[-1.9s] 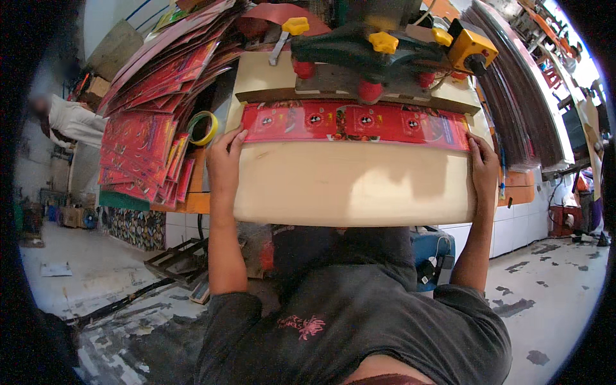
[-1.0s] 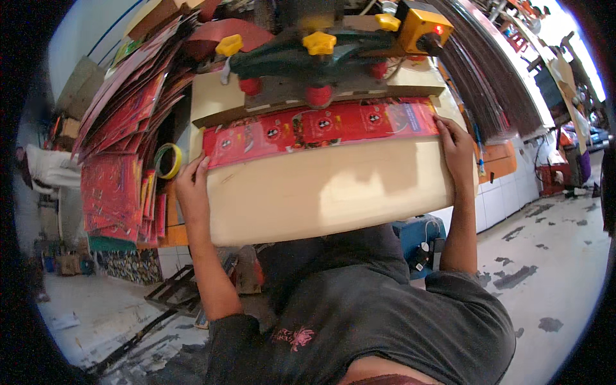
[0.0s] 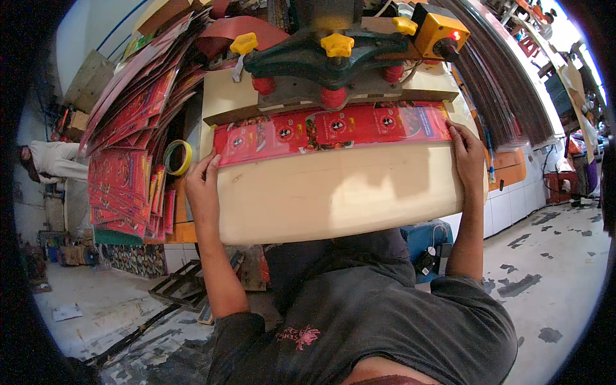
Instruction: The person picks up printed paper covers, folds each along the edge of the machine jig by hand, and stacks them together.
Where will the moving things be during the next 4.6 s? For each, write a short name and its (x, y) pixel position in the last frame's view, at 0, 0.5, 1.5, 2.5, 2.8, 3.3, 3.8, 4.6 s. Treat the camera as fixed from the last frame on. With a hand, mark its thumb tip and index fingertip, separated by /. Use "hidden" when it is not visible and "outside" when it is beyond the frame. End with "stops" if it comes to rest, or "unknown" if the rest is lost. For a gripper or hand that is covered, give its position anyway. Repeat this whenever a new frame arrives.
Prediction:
red printed cover in clear sleeve: (330, 130) (336, 128) (332, 128) (335, 138) (340, 167) (340, 165) (322, 175) (328, 182)
left hand: (216, 159)/(213, 152) (213, 158)/(210, 154) (220, 139)/(215, 134) (216, 151)/(209, 140) (223, 185)/(216, 177) (231, 185)/(225, 177) (231, 188)/(226, 178) (192, 208)/(191, 204)
right hand: (453, 129)/(450, 123) (452, 130)/(448, 124) (444, 113)/(443, 108) (461, 121)/(464, 106) (469, 138)/(472, 124) (248, 162)/(241, 145) (222, 156)/(228, 149) (382, 209)/(378, 195)

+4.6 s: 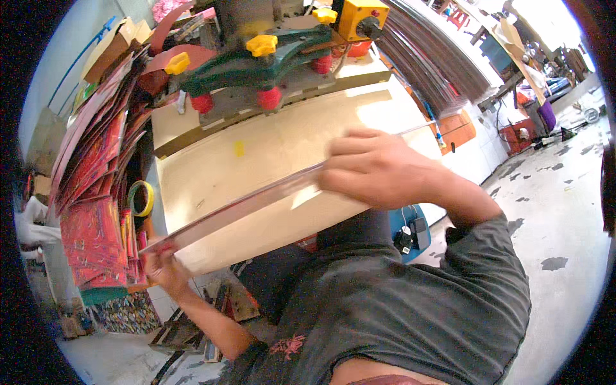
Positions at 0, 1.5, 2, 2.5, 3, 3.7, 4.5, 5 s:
red printed cover in clear sleeve: (284, 188) (244, 191) (241, 189) (201, 211) (81, 202) (88, 122) (92, 108) (92, 108)
thin clear plastic strip: (313, 167) (472, 85) hidden hidden hidden hidden hidden hidden
left hand: (165, 247)/(164, 244) (119, 275)/(116, 269) (123, 263)/(124, 258) (129, 299)/(122, 268) (69, 236)/(61, 227) (92, 127)/(95, 119) (74, 160)/(65, 146) (126, 238)/(113, 221)
right hand: (337, 195)/(330, 184) (513, 103)/(509, 102) (402, 124)/(391, 116) (359, 158)/(362, 157) (333, 185)/(334, 185) (332, 197)/(330, 197) (494, 71)/(502, 78) (497, 72)/(499, 80)

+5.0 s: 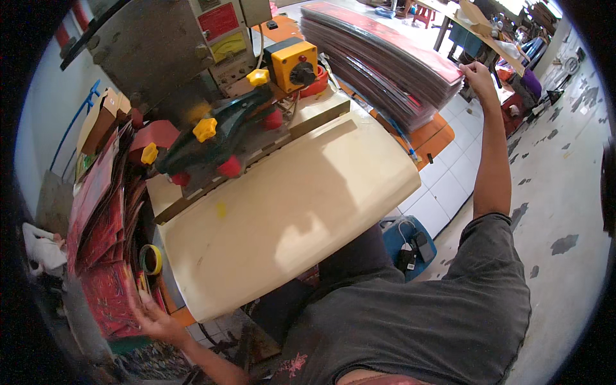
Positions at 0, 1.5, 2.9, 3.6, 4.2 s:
left hand: (141, 294)/(128, 281) (228, 271)/(225, 263) stops
right hand: (459, 63)/(464, 70) (453, 52)/(458, 60) (437, 75)/(445, 46) (442, 73)/(445, 45) (445, 60)/(444, 30)

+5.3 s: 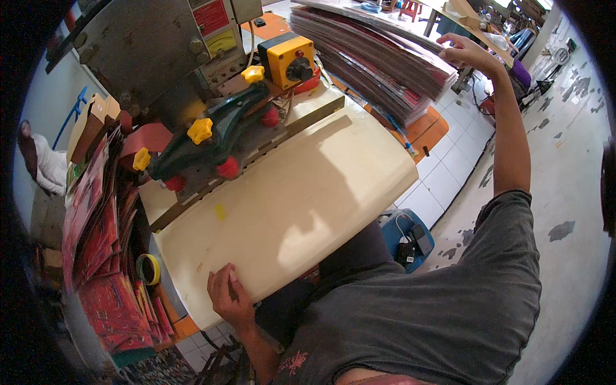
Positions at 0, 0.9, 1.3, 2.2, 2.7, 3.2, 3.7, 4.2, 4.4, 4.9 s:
bundle of red printed covers: (380, 29) (378, 25) (396, 38) (400, 42) (408, 43) (440, 62) (436, 61) (438, 61) (437, 62) (458, 71)
right hand: (442, 54)/(439, 42) (441, 71)/(442, 35) (460, 95)/(462, 61) (476, 81)/(463, 79) (479, 85)/(470, 83) (528, 127)/(508, 114) (501, 107)/(475, 97) (481, 86)/(462, 87) (475, 90)/(465, 88) (502, 133)/(498, 127)

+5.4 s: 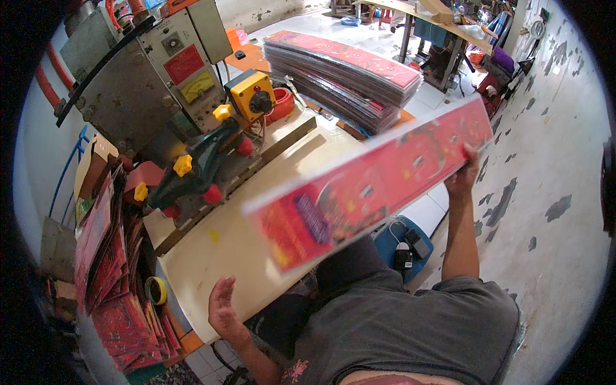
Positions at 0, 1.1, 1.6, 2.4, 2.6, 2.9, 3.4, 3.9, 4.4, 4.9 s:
bundle of red printed covers: (375, 181) (257, 223) (258, 228) (261, 222) (262, 222) (254, 226) (258, 227) (250, 227) (248, 236) (255, 228)
left hand: (225, 303)/(221, 281) (160, 308)/(148, 299) (150, 310)/(154, 295) (146, 303)/(153, 296) (146, 304)/(150, 293) (147, 302)/(148, 289) (150, 305)/(145, 288) (154, 303)/(146, 281) (154, 299)/(151, 279) (156, 301)/(149, 275)
right hand: (467, 146)/(455, 133) (348, 163)/(347, 147) (338, 172)/(339, 156) (343, 165)/(349, 156) (342, 168)/(346, 158) (350, 169)/(350, 162) (362, 167)/(356, 175) (359, 163)/(344, 177) (364, 160)/(353, 185) (357, 151)/(343, 145)

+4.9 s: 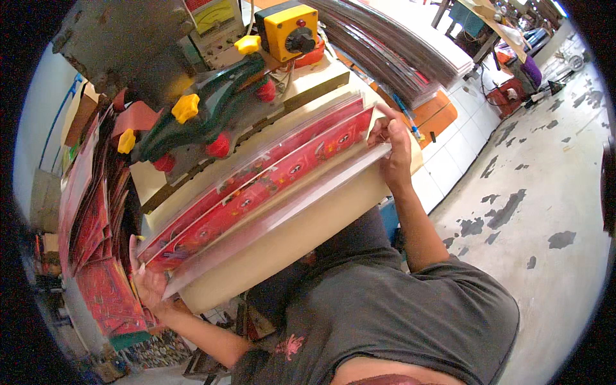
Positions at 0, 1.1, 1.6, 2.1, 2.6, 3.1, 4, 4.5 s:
left hand: (142, 267)/(134, 235) (130, 273)/(132, 240) (134, 270)/(133, 241) (136, 275)/(133, 238) (135, 275)/(134, 244) (137, 271)/(133, 242) (136, 267)/(135, 239) (129, 270)/(134, 245)
right hand: (395, 122)/(377, 111) (389, 122)/(383, 124) (392, 123)/(375, 132) (395, 125)/(374, 135) (396, 125)/(382, 141) (395, 123)/(371, 121) (395, 125)/(370, 145) (396, 123)/(368, 107)

